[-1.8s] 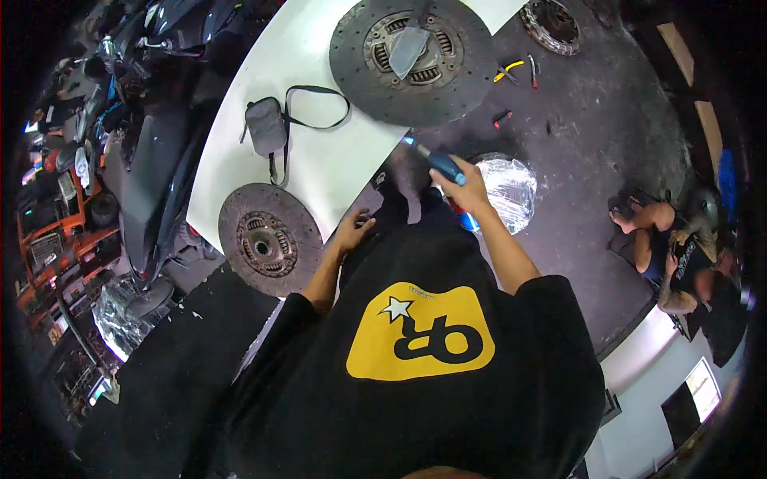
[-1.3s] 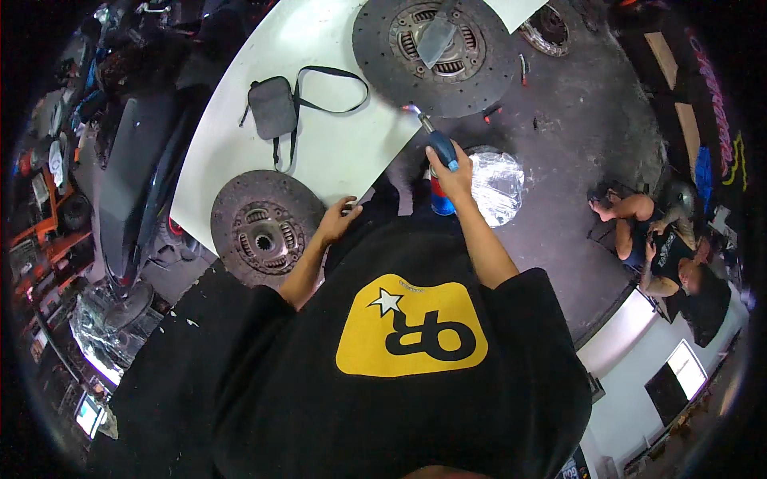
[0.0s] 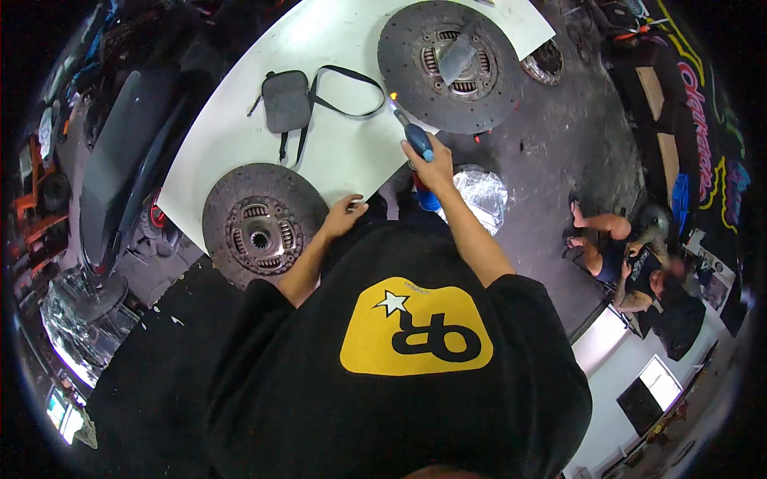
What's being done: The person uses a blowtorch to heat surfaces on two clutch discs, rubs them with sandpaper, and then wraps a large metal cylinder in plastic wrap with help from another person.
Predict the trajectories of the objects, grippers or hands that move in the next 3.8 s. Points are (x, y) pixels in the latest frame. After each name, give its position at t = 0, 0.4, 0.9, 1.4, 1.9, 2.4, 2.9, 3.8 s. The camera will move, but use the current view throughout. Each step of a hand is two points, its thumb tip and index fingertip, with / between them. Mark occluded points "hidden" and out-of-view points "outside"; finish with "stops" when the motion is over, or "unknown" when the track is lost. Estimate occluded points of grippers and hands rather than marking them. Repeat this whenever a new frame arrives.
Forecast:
blue blowtorch head: (416, 137) (405, 113) (400, 90) (409, 92) (423, 40) (404, 39) (400, 42) (408, 24)
red and blue gas canister: (427, 192) (415, 175) (409, 147) (423, 150) (446, 91) (444, 85) (442, 87) (417, 74)
grey pouch with black strap: (286, 101) (286, 101) (286, 101) (222, 142) (231, 144) stops
left hand: (366, 207)/(360, 197) (365, 205)/(362, 196) (341, 130)/(334, 104) (259, 141)/(241, 124) (346, 192)/(343, 181) (384, 184)/(376, 177) (405, 189)/(397, 183) (383, 202)/(375, 197)
right hand: (405, 143)/(416, 137) (391, 118)/(412, 116) (383, 99)/(402, 97) (392, 103)/(406, 107) (407, 44)/(415, 46) (395, 45)/(398, 48) (391, 43)/(394, 50) (406, 19)/(403, 29)

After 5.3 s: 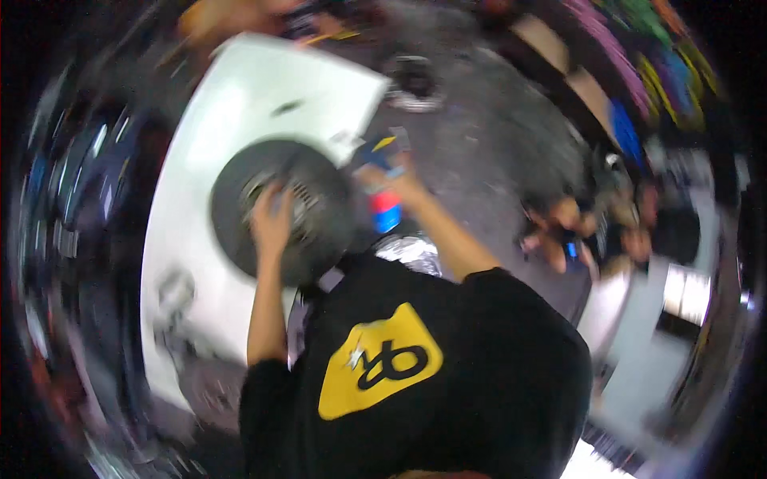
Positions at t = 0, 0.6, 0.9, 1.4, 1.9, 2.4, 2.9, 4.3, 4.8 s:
blue blowtorch head: (375, 157) (243, 296) (229, 311) (221, 328) (220, 328) (216, 333) (216, 335) (221, 338) (221, 340)
red and blue gas canister: (385, 208) (282, 329) (263, 339) (249, 349) (249, 346) (249, 349) (247, 350) stops
left hand: (287, 194)/(280, 185) (284, 313)/(268, 301) (270, 337)/(251, 318) (259, 351)/(239, 338) (261, 351)/(239, 338) (258, 350)/(238, 340) (257, 351)/(222, 338) stops
right hand: (363, 175)/(366, 170) (262, 330)/(269, 296) (253, 329)/(252, 316) (236, 328)/(251, 330) (232, 333)/(250, 326) (232, 343)/(242, 333) (231, 336)/(247, 344) (232, 337)/(248, 336) (235, 347)/(246, 334)

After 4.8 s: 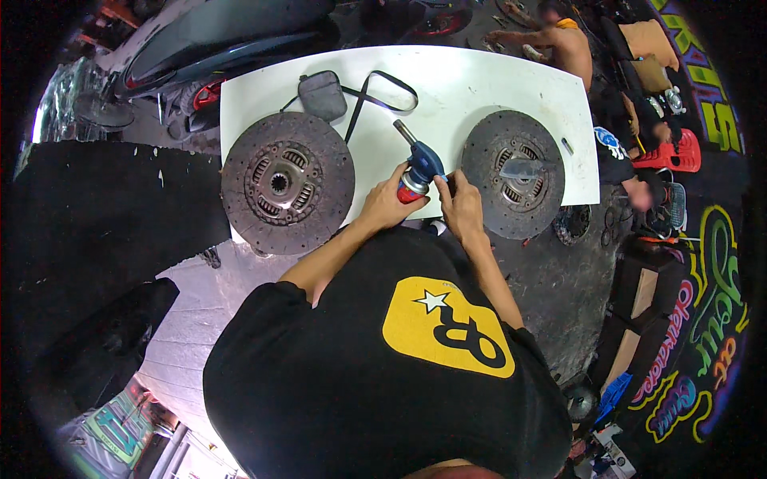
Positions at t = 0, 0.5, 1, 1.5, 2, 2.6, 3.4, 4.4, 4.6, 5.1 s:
blue blowtorch head: (423, 158) (423, 159) (422, 157) (421, 157) (420, 156) (420, 157) (420, 156) (432, 139) (440, 138) (405, 143)
red and blue gas canister: (409, 193) (409, 194) (409, 193) (409, 193) (407, 192) (408, 192) (407, 193) (398, 198) (387, 182) (365, 134)
left hand: (426, 201)/(408, 163) (426, 202)/(408, 164) (425, 202)/(407, 163) (424, 201)/(406, 168) (423, 200)/(404, 172) (423, 200)/(405, 175) (423, 201)/(405, 179) (416, 204)/(406, 193) (408, 183)/(394, 170) (380, 142)/(360, 124)
right hand: (437, 178)/(449, 185) (441, 175)/(442, 191) (440, 177)/(448, 183) (443, 174)/(442, 188) (438, 177)/(446, 184) (442, 172)/(438, 189) (429, 163)/(441, 168) (440, 143)/(448, 148) (441, 141)/(452, 149) (398, 154)/(413, 154)

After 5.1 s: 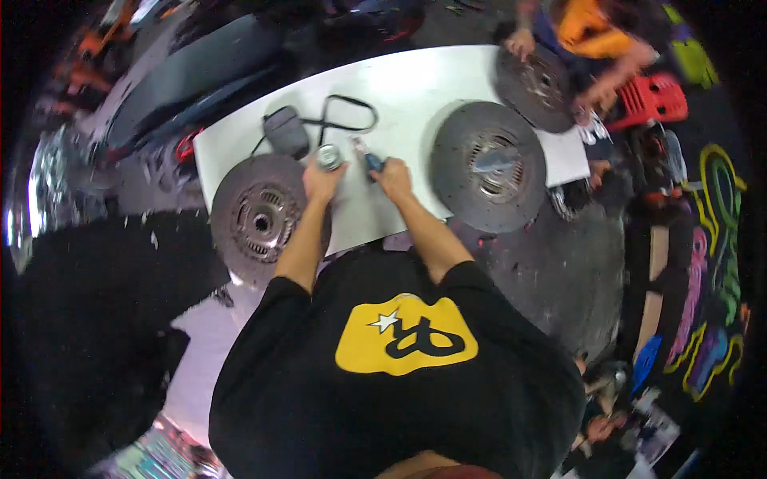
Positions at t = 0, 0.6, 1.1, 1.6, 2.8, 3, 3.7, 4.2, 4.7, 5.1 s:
steel cleaver with black handle: (497, 159) (492, 160) (502, 161) (529, 204) (539, 151) (543, 170) (541, 223) (533, 226) (527, 222) (518, 216)
left hand: (347, 167)/(325, 154) (345, 259)/(338, 250) (414, 203)/(407, 199) (486, 147)/(484, 144) (534, 128)/(528, 126) (514, 115)/(508, 113) (461, 237)/(456, 240) (506, 213)/(502, 206) (507, 211)/(503, 209) (489, 203)/(482, 202)
right hand: (368, 173)/(384, 169) (508, 152)/(506, 138) (508, 186)/(516, 174) (528, 226)/(525, 231) (520, 156)/(514, 157) (530, 188)/(526, 188) (536, 244)/(533, 242) (535, 243)/(534, 239) (527, 239)/(525, 232) (513, 234)/(511, 227)

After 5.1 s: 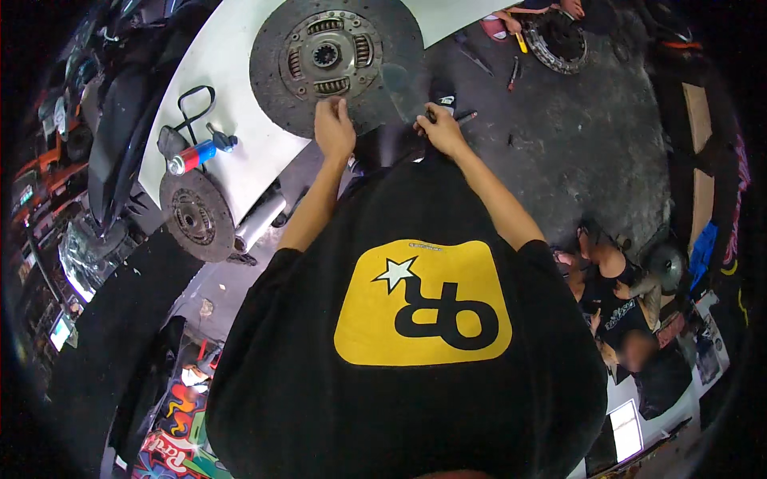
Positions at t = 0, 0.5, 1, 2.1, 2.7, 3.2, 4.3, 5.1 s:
steel cleaver with black handle: (405, 95) (416, 80) (399, 79) (382, 128) (381, 128) (367, 110) (388, 126) (380, 134)
left hand: (342, 102)/(339, 103) (365, 146)/(370, 146) (402, 119)/(404, 114) (396, 115)/(398, 112) (389, 113)/(393, 108) (391, 114)/(394, 107) (387, 112)/(387, 112) (386, 112)/(388, 109)
right hand: (418, 117)/(420, 108) (434, 105)/(434, 97) (430, 77)/(427, 70) (407, 109)/(378, 120) (419, 110)/(389, 121) (387, 95)/(358, 104) (399, 114)/(376, 120) (394, 118)/(373, 122)

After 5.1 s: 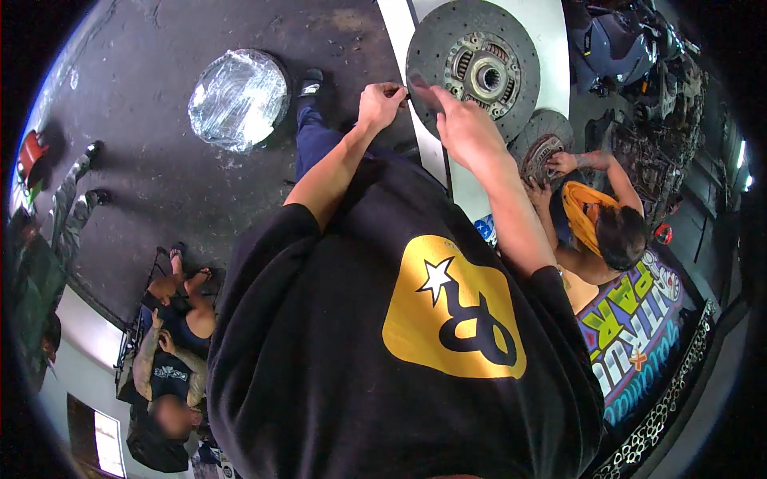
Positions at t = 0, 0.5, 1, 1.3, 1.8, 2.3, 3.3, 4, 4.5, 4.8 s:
steel cleaver with black handle: (423, 93) (415, 95) (424, 85) (423, 93) (422, 103) (416, 100) (451, 127) (459, 117) (485, 104) (482, 100)
left hand: (405, 90)/(402, 90) (406, 91)/(401, 92) (394, 88)/(392, 85) (404, 95)/(404, 97) (405, 96)/(404, 96) (408, 95)/(408, 103) (405, 68)/(397, 66) (383, 58)/(382, 61) (398, 9)/(388, 14) (437, 5)/outside
right hand: (442, 118)/(437, 92) (433, 105)/(428, 95) (448, 107)/(439, 86) (441, 116)/(441, 93) (440, 120)/(435, 97) (431, 115)/(424, 105) (463, 153)/(465, 125) (472, 137)/(474, 119) (493, 133)/(493, 118) (489, 131)/(491, 120)

